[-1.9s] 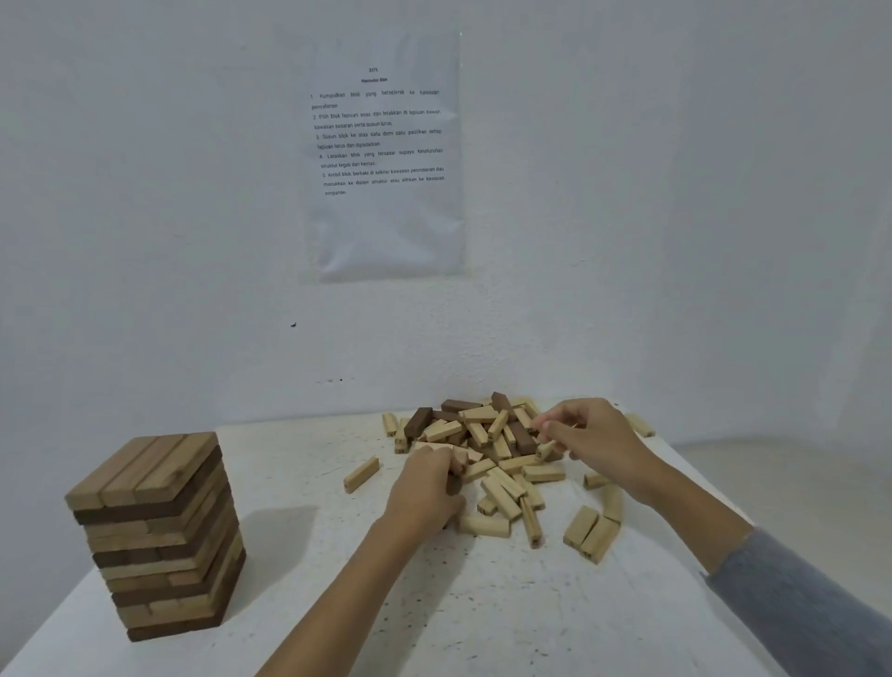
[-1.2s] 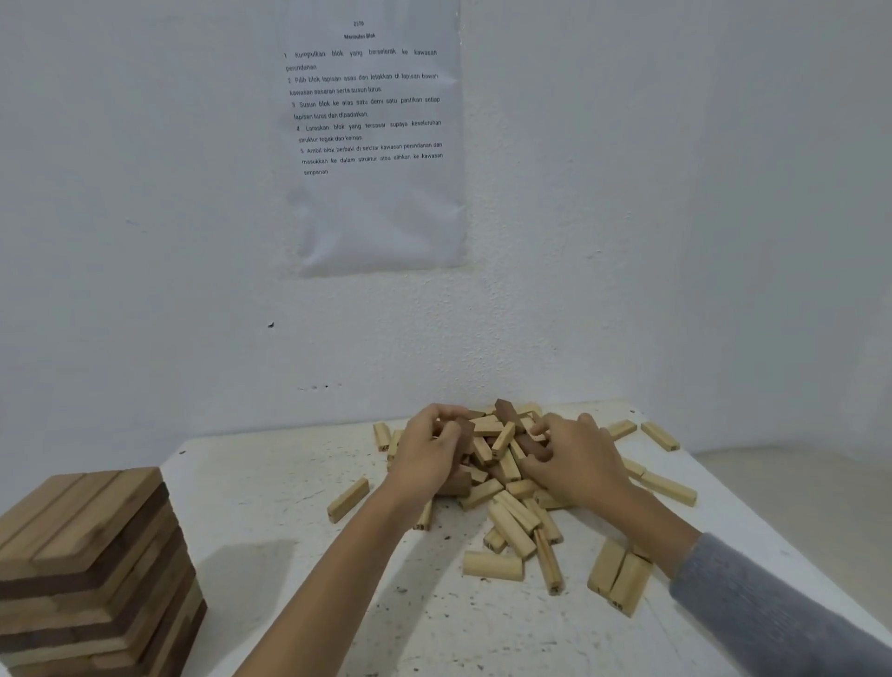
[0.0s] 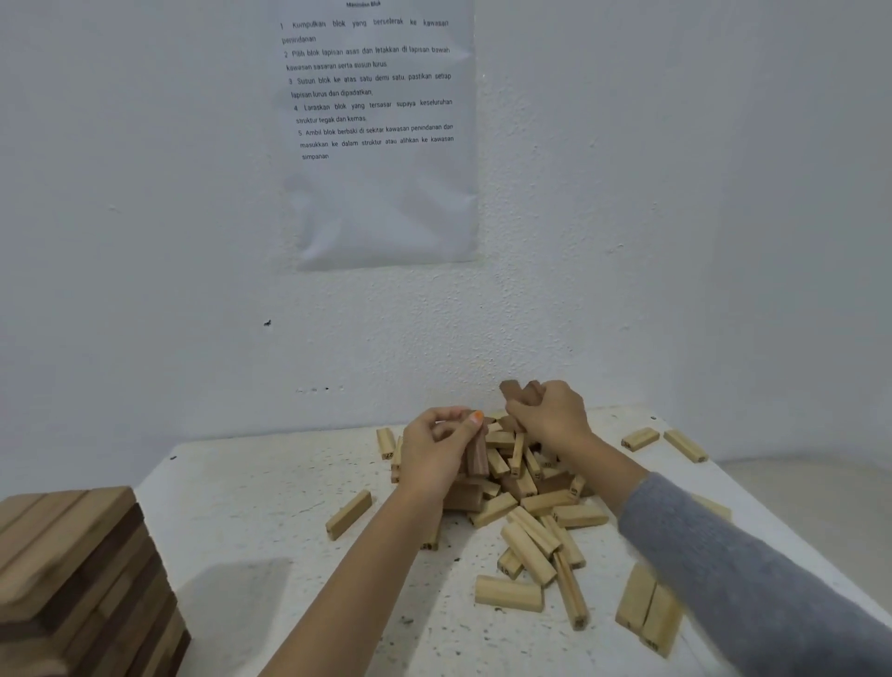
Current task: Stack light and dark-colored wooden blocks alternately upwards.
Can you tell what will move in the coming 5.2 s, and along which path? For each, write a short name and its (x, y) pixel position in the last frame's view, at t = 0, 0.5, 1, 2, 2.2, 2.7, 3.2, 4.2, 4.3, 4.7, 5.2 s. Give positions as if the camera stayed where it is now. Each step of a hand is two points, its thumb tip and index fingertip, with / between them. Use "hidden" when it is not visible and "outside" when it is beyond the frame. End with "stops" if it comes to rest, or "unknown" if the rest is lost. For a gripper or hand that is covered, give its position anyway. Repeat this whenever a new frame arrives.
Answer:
brown wooden block: (477, 449) (462, 544) outside outside outside outside outside outside outside outside outside
brown wooden block: (514, 396) (511, 514) outside outside outside outside outside outside outside outside outside
brown wooden block: (535, 395) (543, 484) (542, 645) outside outside (468, 669) (469, 665) (466, 651) (466, 650) (463, 666) (467, 673)
left hand: (478, 414)/(472, 412) (461, 497)/(462, 488) outside/(460, 666) outside/(460, 654) outside/(452, 636) outside/(403, 619) outside/(410, 614) outside/(405, 610) outside/(404, 611) outside/(402, 592) outside
right hand: (511, 405)/(530, 408) (486, 478)/(500, 467) (470, 637)/(477, 631) (522, 654)/(517, 637) outside/(472, 630) outside/(500, 577) outside/(518, 594) outside/(535, 627) outside/(535, 631) outside/(502, 578) outside

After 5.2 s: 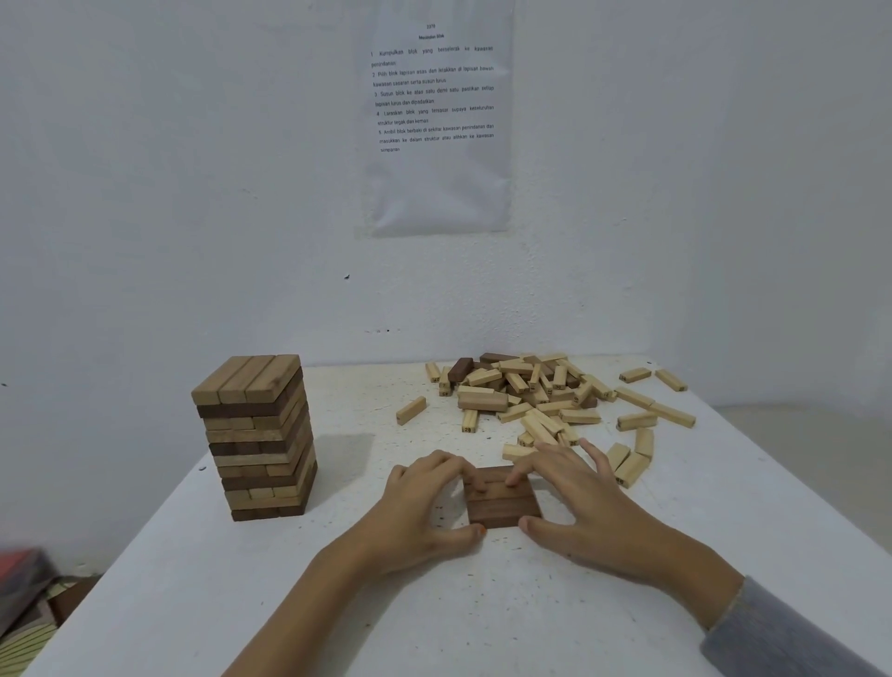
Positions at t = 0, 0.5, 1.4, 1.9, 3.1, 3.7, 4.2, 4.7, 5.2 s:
brown wooden block: (503, 512) (503, 512) (504, 464) (400, 347) (241, 367) (239, 372) (236, 374) (228, 376) (228, 376)
brown wooden block: (500, 491) (499, 491) (501, 441) (399, 325) (251, 352) (250, 357) (250, 358) stops
brown wooden block: (498, 475) (496, 475) (498, 425) (396, 308) (257, 340) (256, 345) stops
left hand: (490, 529)/(487, 489) (488, 525)/(483, 467) (473, 476)/(444, 402) (362, 358)/(331, 283) (214, 382)/(200, 321) (213, 385)/(204, 327) (213, 375)/(211, 322) (174, 343)/(234, 338) (182, 339)/(261, 353)
right hand: (515, 513)/(508, 483) (515, 520)/(504, 478) (522, 482)/(526, 410) (423, 367)/(432, 290) (250, 377)/(284, 320) (246, 382)/(278, 326) (237, 388)/(278, 321) (262, 335)/(292, 342) (278, 340)/(312, 334)

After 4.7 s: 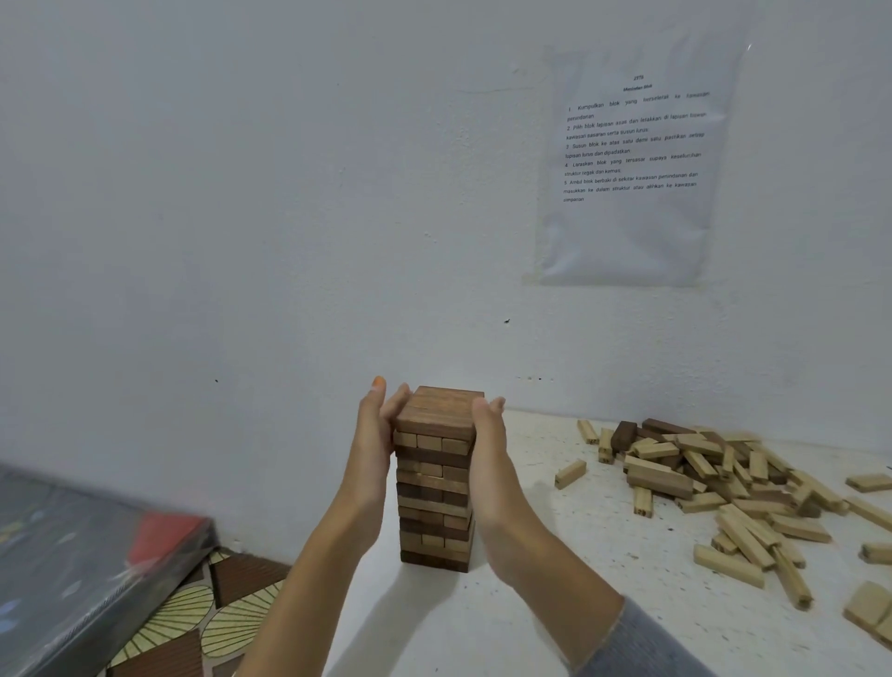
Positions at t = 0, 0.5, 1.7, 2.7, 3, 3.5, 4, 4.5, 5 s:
tan wooden block: (659, 482) (659, 482) (659, 482) (659, 482) (659, 482) (659, 482) (668, 487) (668, 452) (677, 414)
medium-brown wooden block: hidden hidden hidden hidden hidden hidden (784, 497) (792, 498) (798, 417)
left hand: (384, 382)/(424, 380) (392, 380)/(451, 399) (394, 381)/(431, 376) (559, 319)/(597, 297) (729, 328)/(760, 319) (694, 463)/(695, 442) (684, 494)/(692, 466) (695, 435)/(698, 441) (687, 383)/(704, 391)
right hand: (473, 389)/(473, 389) (474, 391)/(493, 384) (475, 379)/(494, 376) (724, 325)/(689, 306) (868, 322)/(840, 298) (767, 444)/(756, 451) (795, 506)/(754, 489) (794, 497)/(781, 491) (808, 398)/(788, 391)

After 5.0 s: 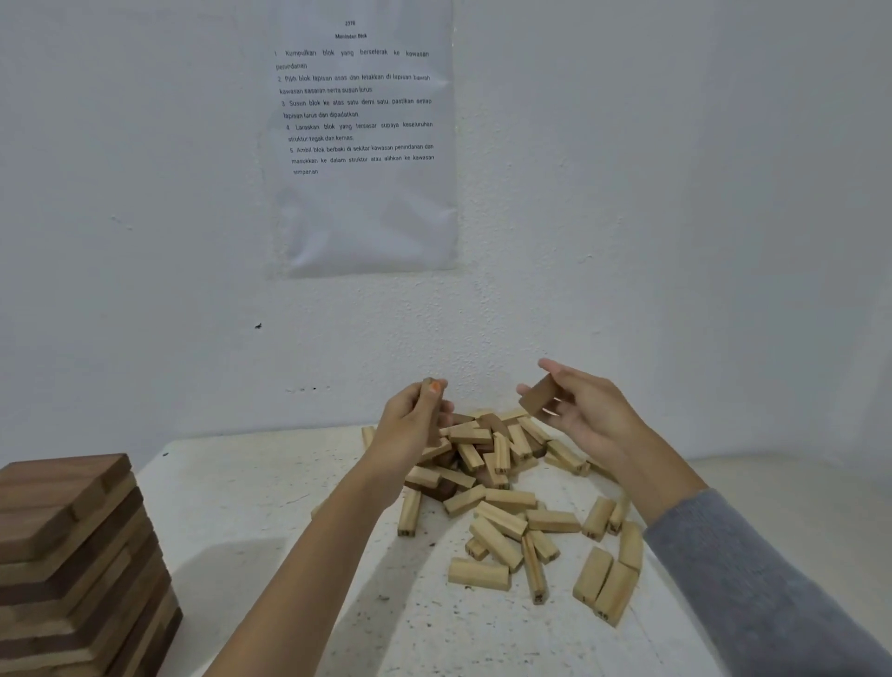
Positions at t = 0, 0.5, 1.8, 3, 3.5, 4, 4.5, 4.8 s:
tan wooden block: (432, 413) (433, 416) (416, 532) outside outside stops
reddish-brown wooden block: (493, 426) (481, 420) (455, 553) outside outside stops
medium-brown wooden block: (542, 394) (525, 438) (483, 501) outside outside stops
left hand: (437, 379)/(455, 384) (434, 389)/(442, 390) (416, 498)/(421, 490) outside/(421, 592) outside/(428, 591) outside/(426, 581) outside/(426, 583) outside/(425, 583)
right hand: (547, 374)/(534, 368) (467, 416)/(497, 410) (418, 482)/(433, 497) outside/(449, 599) outside/(443, 584) outside/(447, 585) outside/(447, 583) outside/(446, 576)

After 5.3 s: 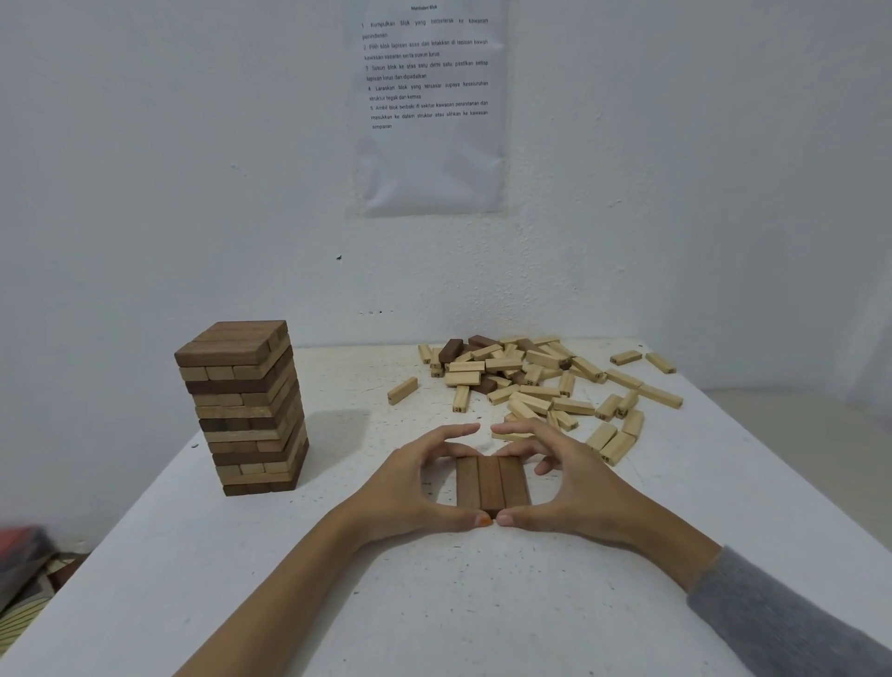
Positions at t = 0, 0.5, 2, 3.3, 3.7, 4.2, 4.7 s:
tan wooden block: (467, 486) (464, 482) (184, 313) (200, 328) stops
reddish-brown wooden block: (491, 486) (487, 482) (219, 315) (234, 332) stops
medium-brown wooden block: (514, 484) (512, 480) (248, 313) (260, 330) stops
left hand: (484, 518)/(480, 427) (482, 524)/(483, 419) (199, 342)/(219, 253) (215, 361)/(241, 290) (203, 337)/(233, 276) (153, 281)/(213, 297) (173, 290)/(235, 301)
right hand: (495, 518)/(492, 427) (496, 522)/(492, 441) (201, 337)/(234, 270) (212, 356)/(251, 283) (205, 328)/(265, 268) (269, 274)/(305, 287) (253, 281)/(298, 288)

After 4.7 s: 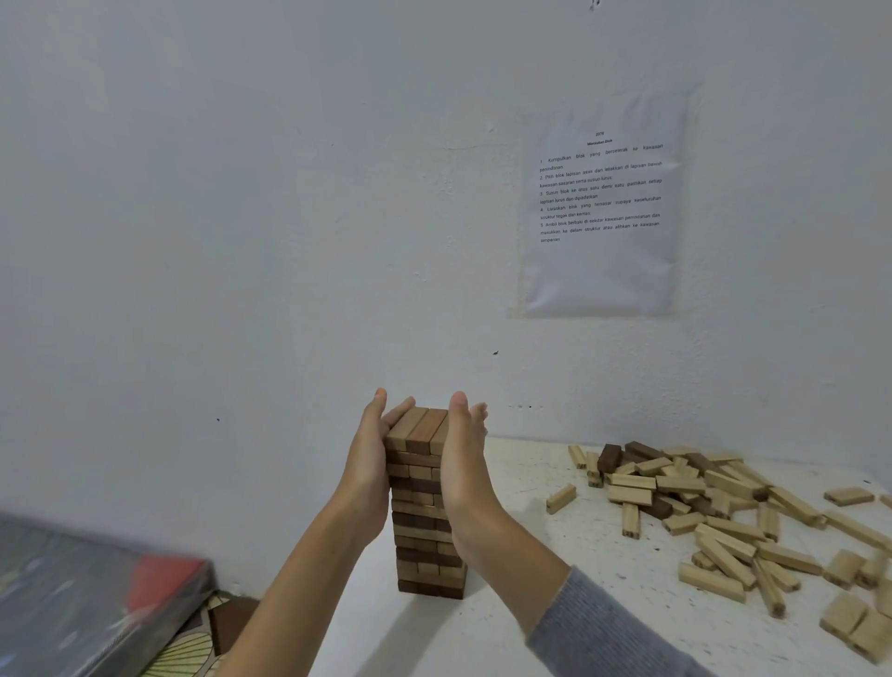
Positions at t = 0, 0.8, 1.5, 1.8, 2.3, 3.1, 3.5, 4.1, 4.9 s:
dark brown wooden block: (609, 458) (609, 458) (609, 458) (609, 458) (608, 443) (599, 433) (596, 430) (650, 435) (650, 648)
dark brown wooden block: (645, 451) (645, 451) (645, 451) (645, 451) (646, 453) hidden hidden (748, 415) (748, 617)
dark brown wooden block: hidden hidden (635, 457) (635, 457) (635, 457) (625, 454) (634, 443) (699, 437) (697, 667)
left hand: (389, 392)/(429, 401) (339, 366)/(365, 339) (635, 414)/(643, 417) (617, 428)/(620, 421) (613, 439)/(599, 428) (606, 420)/(606, 422) (602, 415)/(595, 412) (649, 409)/(653, 393) (654, 620)/(661, 595)
right hand: (458, 391)/(482, 393) (523, 410)/(520, 400) (709, 417)/(678, 414) (694, 431)/(673, 433) (643, 457)/(666, 458) (618, 459)/(647, 458) (625, 439)/(638, 438) (687, 400)/(685, 396) (690, 608)/(694, 583)

